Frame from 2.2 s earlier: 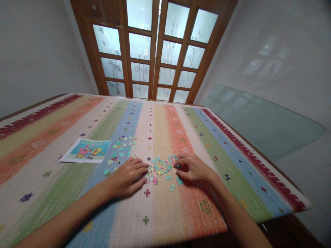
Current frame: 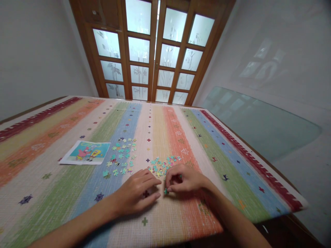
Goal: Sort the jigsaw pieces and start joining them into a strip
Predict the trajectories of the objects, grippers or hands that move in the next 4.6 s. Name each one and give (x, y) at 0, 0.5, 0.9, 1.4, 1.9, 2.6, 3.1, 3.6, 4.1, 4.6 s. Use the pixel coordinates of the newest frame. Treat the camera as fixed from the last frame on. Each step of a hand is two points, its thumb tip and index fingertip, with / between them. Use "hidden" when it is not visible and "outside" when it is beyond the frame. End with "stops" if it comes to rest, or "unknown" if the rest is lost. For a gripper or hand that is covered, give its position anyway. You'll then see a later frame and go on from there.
teal jigsaw piece: (166, 192) (130, 182) (102, 183) (101, 184) (101, 184) (101, 181) (99, 183) stops
left hand: (158, 193)/(162, 188) (127, 180)/(126, 186) (101, 182)/(94, 188) (102, 182)/(96, 186) (101, 186)/(100, 188) (102, 182)/(104, 184) (158, 190)/(153, 197) (140, 175)/(140, 182) stops
right hand: (168, 194)/(169, 193) (166, 189)/(166, 188) (172, 175)/(172, 178) (178, 165)/(180, 169) (178, 165)/(181, 170) (181, 164)/(183, 166) (182, 163)/(184, 166) (180, 163)/(180, 166) (168, 177)/(159, 177) (169, 180)/(164, 184)

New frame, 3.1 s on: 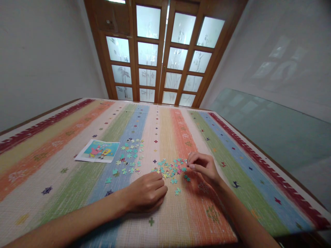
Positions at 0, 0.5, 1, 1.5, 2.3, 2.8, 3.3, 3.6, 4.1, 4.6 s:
left hand: (165, 191)/(160, 198) (148, 175)/(147, 182) (148, 177)/(144, 182) (149, 178)/(146, 182) (148, 181)/(149, 181) (150, 186)/(151, 185) (150, 186)/(150, 185) (151, 183)/(149, 186) stops
right hand: (189, 166)/(191, 169) (187, 166)/(187, 169) (175, 179)/(165, 178) (175, 182)/(170, 186) (177, 184)/(171, 189) (179, 184)/(173, 190) (185, 179)/(180, 183) (187, 177)/(180, 180) (183, 182)/(175, 187) (182, 180)/(176, 185)

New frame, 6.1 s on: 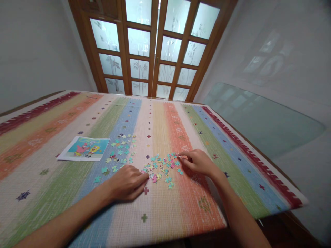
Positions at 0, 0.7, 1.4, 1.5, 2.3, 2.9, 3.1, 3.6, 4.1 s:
left hand: (144, 182)/(145, 184) (145, 186)/(152, 187) (146, 186)/(151, 186) (146, 186)/(151, 186) (146, 187)/(151, 187) (146, 185)/(150, 188) (146, 185)/(149, 189) (140, 178)/(136, 182) (143, 179)/(134, 183)
right hand: (181, 159)/(178, 159) (183, 162)/(177, 164) (186, 158)/(184, 159) (185, 158)/(183, 159) (177, 161)/(180, 160) (174, 165)/(178, 164) (176, 164)/(178, 163) (177, 162)/(177, 164) (179, 163)/(176, 165)

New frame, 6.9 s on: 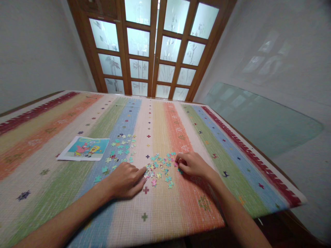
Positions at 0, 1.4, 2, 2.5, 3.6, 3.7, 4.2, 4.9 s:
left hand: (144, 178)/(143, 178) (145, 178)/(144, 179) (141, 179)/(145, 177) (142, 179)/(145, 177) (146, 177)/(141, 182) (146, 178)/(142, 183) (150, 185)/(150, 180) (154, 195)/(157, 195)
right hand: (183, 165)/(176, 165) (184, 163)/(178, 163) (185, 158)/(181, 157) (183, 158)/(184, 158) (186, 160)/(184, 159) (187, 160)/(183, 159) (186, 160)/(182, 159) (175, 186)/(170, 185)

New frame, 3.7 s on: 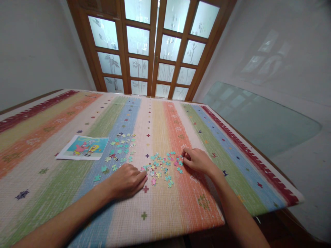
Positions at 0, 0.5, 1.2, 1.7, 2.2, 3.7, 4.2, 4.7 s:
teal jigsaw piece: (170, 183) (170, 183) (170, 184) (172, 184) hidden hidden (108, 176) (108, 176)
left hand: (146, 177)/(141, 182) (149, 184)/(150, 179) (154, 194)/(156, 194) (163, 195)/(161, 193) (172, 188)/(165, 192) (137, 181)/(143, 172) (156, 177)/(161, 170) (151, 176)/(158, 172)
right hand: (186, 159)/(183, 158) (185, 159)/(182, 159) (174, 185)/(170, 184) (176, 186)/(170, 187) (178, 164)/(176, 166) (178, 164)/(175, 150) (165, 173)/(166, 153) (151, 178)/(148, 160)

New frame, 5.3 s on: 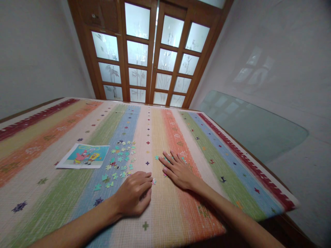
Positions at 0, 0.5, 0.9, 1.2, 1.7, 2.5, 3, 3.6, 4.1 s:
pile of colorful jigsaw pieces: (171, 167) (175, 165) (181, 161) (181, 158) (180, 156) (193, 145) stops
left hand: (150, 190)/(158, 188) (147, 190)/(158, 184) (147, 189)/(156, 187) (147, 190)/(156, 187) (148, 189)/(157, 187) (149, 190)/(157, 189) (149, 195)/(158, 194) (143, 179)/(149, 179) (117, 160)/(118, 159)
right hand: (162, 170)/(158, 159) (158, 173)/(153, 164) (169, 166)/(164, 157) (175, 163)/(172, 153) (173, 162)/(169, 152) (186, 147)/(184, 142) (187, 146)/(185, 141) (193, 145)/(193, 154) (190, 148)/(189, 155)

